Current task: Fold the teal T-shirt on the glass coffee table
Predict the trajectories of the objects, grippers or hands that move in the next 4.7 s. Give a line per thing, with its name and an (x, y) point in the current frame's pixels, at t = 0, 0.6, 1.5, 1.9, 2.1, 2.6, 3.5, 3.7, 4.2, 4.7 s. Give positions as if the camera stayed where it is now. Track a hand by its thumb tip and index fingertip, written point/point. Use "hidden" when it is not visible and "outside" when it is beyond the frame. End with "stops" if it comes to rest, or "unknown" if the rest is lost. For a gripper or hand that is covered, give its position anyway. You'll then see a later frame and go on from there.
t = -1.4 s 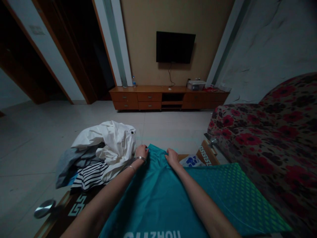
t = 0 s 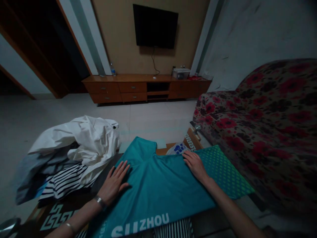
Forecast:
teal T-shirt: (166, 188) (166, 188) (166, 188) (166, 188) (158, 187) (155, 192) (175, 195) (177, 196) (172, 198) (172, 201)
left hand: (129, 184)/(131, 167) (128, 183)/(131, 169) (116, 226)/(120, 201) (122, 193)/(124, 182) (120, 193)/(122, 180) (121, 199)/(125, 183) (120, 197)/(120, 186) stops
right hand: (185, 160)/(181, 155) (203, 154)/(203, 147) (232, 175)/(228, 169) (144, 147)/(144, 143) (135, 149)/(138, 141) (134, 147)/(133, 145) (148, 210)/(146, 210) (146, 227)/(151, 219) (165, 187)/(164, 187) (155, 184)/(153, 174)

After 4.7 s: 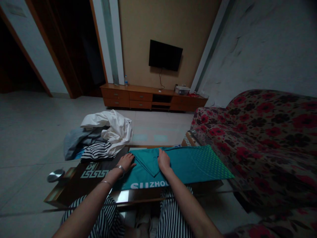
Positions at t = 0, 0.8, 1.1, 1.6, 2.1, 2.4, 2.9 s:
left hand: (134, 163)/(135, 158) (134, 164)/(134, 158) (133, 165)/(133, 157) (144, 158)/(142, 151) (140, 165)/(138, 155) (135, 173)/(135, 162) unknown
right hand: (161, 156)/(160, 150) (161, 149)/(162, 146) (162, 151)/(161, 146) (154, 155)/(156, 147) (160, 158)/(164, 150) (173, 164)/(176, 157) (222, 168)/(223, 165)

